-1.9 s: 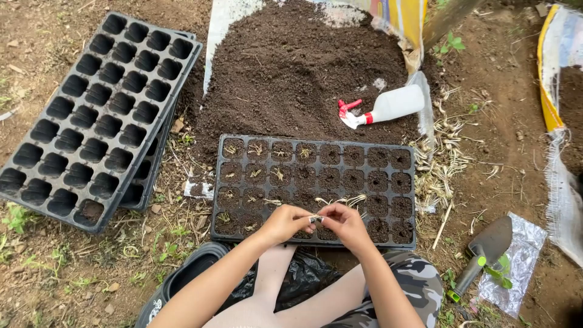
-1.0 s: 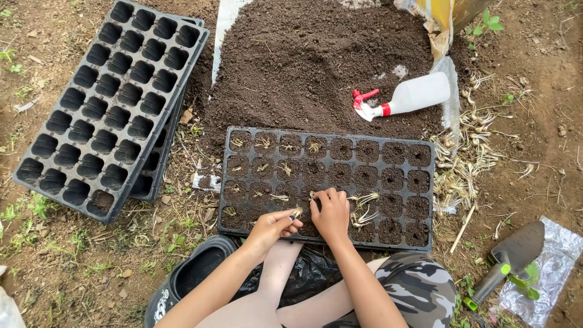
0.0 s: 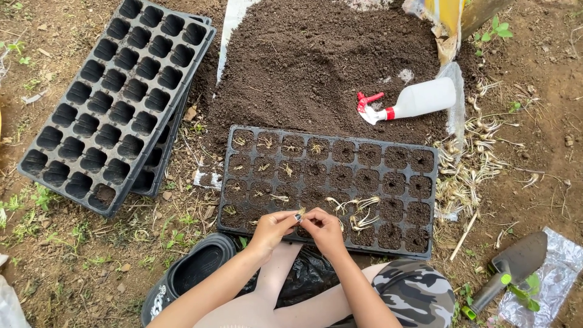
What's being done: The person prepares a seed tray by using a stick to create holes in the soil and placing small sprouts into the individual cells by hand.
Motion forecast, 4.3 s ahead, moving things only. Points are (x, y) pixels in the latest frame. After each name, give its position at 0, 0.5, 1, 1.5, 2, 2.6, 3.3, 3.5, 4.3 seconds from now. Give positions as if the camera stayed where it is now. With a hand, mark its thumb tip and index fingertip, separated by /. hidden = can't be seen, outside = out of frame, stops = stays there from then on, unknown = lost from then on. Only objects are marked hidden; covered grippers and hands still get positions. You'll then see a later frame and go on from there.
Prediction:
small pale sprout: (300, 213) (317, 175) (315, 173) stops
small pale sprout with thin stem: (334, 202) (334, 202) (334, 204) (335, 198) (328, 201) (315, 204) (308, 201) (307, 201) (315, 208)
left hand: (299, 217)/(301, 210) (310, 176)/(314, 175) (313, 173)/(313, 174) (319, 200)/(322, 187) (315, 202)/(320, 196) (310, 203)/(315, 199) (304, 206)/(310, 197) (304, 207)/(309, 199) (309, 210)/(313, 204)
right hand: (299, 221)/(301, 223) (359, 204)/(359, 198) (345, 211)/(342, 205) (337, 203)/(337, 196) (333, 212)/(335, 205) (324, 214)/(320, 211) (323, 222)/(320, 216) (322, 223)/(321, 219) (323, 212)/(323, 206)

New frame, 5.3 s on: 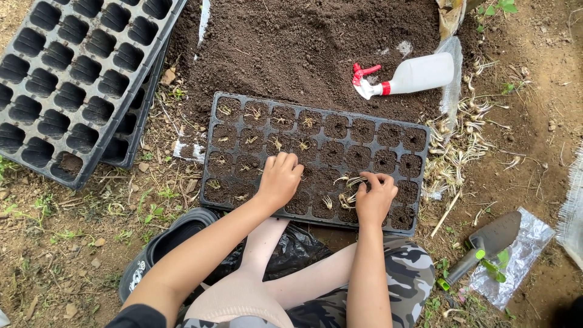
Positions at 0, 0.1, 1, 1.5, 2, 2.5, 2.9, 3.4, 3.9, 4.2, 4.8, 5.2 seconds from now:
pale sprout with white bulb: (352, 179) (350, 178) (341, 175) (341, 175) (341, 175) (341, 175) (339, 175) (301, 194) (298, 197) (298, 199) (301, 195) (300, 192)
left hand: (297, 172)/(296, 174) (295, 173)/(295, 173) (282, 183)/(282, 175) (278, 183)/(278, 173) (277, 184)/(278, 174) (275, 183)/(276, 174) (285, 186)/(289, 177) (293, 196)/(297, 193) (293, 200)/(297, 194) (294, 201)/(295, 191) (296, 197)/(297, 192) (296, 194)/(299, 188)
right hand: (362, 187)/(362, 177) (362, 187)/(362, 179) (301, 204)/(297, 203) (329, 203)/(328, 195) (332, 209)/(333, 206) (348, 182)/(344, 170) (345, 181)/(341, 175) (311, 195)/(309, 189) (305, 198)/(302, 197) (304, 201)/(299, 197) (306, 200)/(306, 180) (306, 196)/(306, 187)

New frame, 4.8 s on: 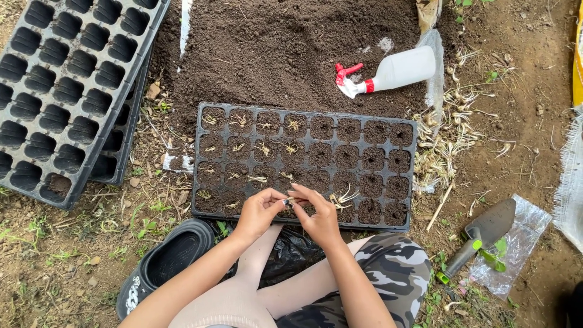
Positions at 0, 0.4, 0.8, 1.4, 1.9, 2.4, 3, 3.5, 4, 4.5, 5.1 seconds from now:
pale sprout with white bulb: (291, 200) (290, 197) (315, 156) hidden hidden (322, 127) stops
clump of pale sprouts: (342, 199) (342, 199) (342, 199) (342, 199) (337, 197) (322, 188) (306, 191) (305, 186) (306, 195) stops
left hand: (286, 202)/(287, 197) (286, 199)/(289, 192) (307, 158)/(313, 154) (317, 127)/(319, 128) (324, 131)/(327, 123) (303, 185)/(308, 178) (304, 189)/(306, 185) (303, 190)/(308, 181) (305, 194)/(309, 187) stops
right hand: (295, 204)/(293, 184) (295, 200)/(294, 192) (363, 178)/(366, 166) (373, 182)/(372, 174) (349, 205)/(342, 195) (333, 198)/(333, 191) (343, 202)/(345, 196) (339, 190)/(340, 186) (314, 194)/(316, 189) (312, 192)/(314, 186) (310, 196)/(310, 187)

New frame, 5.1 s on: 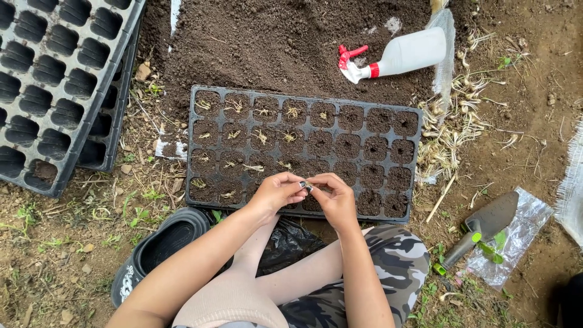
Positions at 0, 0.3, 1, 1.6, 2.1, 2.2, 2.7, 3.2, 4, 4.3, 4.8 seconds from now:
right hand: (309, 189)/(310, 179) (309, 189)/(309, 181) (314, 187)/(315, 178) (319, 184)/(321, 176) (320, 183)/(320, 174) (322, 183)/(320, 175) (316, 185)/(320, 172) (315, 186)/(318, 176) (312, 189)/(316, 176) (308, 186)/(314, 171) (309, 186)/(317, 175)

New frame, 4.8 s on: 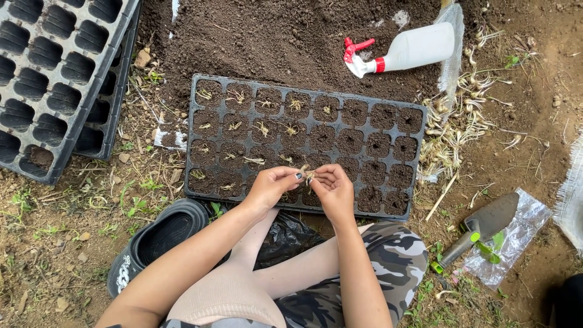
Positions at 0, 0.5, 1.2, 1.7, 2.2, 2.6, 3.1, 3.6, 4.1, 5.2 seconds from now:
clump of pale sprouts: (306, 174) (300, 172) (291, 166) (260, 154) (261, 156) (270, 170) (291, 177) hidden hidden (320, 167)
slender white sprout: hidden hidden hidden (340, 192) (340, 192) (340, 192) (338, 193) (345, 187) (360, 179) hidden
left hand: (300, 176)/(302, 170) (297, 178)/(299, 172) (285, 175)/(290, 170) (254, 162)/(260, 157) (256, 164)/(260, 158) (262, 180)/(268, 170) (285, 178)/(291, 178) (307, 168)/(306, 171) (311, 168)/(311, 170) (237, 151)/(240, 143)
right hand: (310, 180)/(318, 170) (308, 186)/(305, 173) (321, 173)/(320, 162) (329, 143)/(323, 139) (327, 138)/(323, 135) (357, 176)/(357, 166) (340, 197)/(339, 191) (348, 192)/(350, 188) (362, 186)/(363, 181) (319, 198)/(318, 199)

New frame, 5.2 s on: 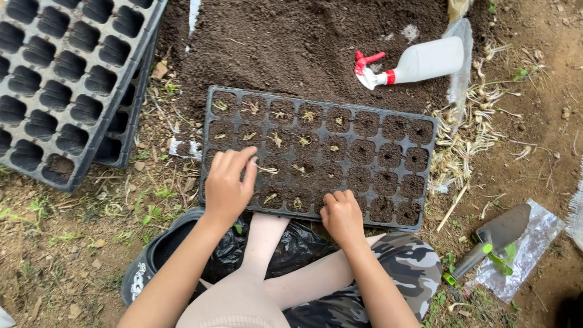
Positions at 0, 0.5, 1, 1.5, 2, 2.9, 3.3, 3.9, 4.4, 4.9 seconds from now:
left hand: (254, 160)/(256, 152) (217, 158)/(220, 149) (258, 180)/(255, 173) (259, 178)/(258, 180) (287, 203)/(291, 203) (288, 217)/(296, 207) (280, 213)/(288, 202) (272, 214)/(280, 200) (244, 213)/(250, 204) (250, 212)/(256, 202)
right hand: (330, 206)/(328, 207) (328, 206)/(326, 205) (357, 185)/(356, 184) (356, 184)/(355, 183) (310, 206)/(307, 190) (373, 146)/(371, 146) (370, 124)/(371, 118) (370, 122)/(381, 109) (450, 170)/(459, 155) outside

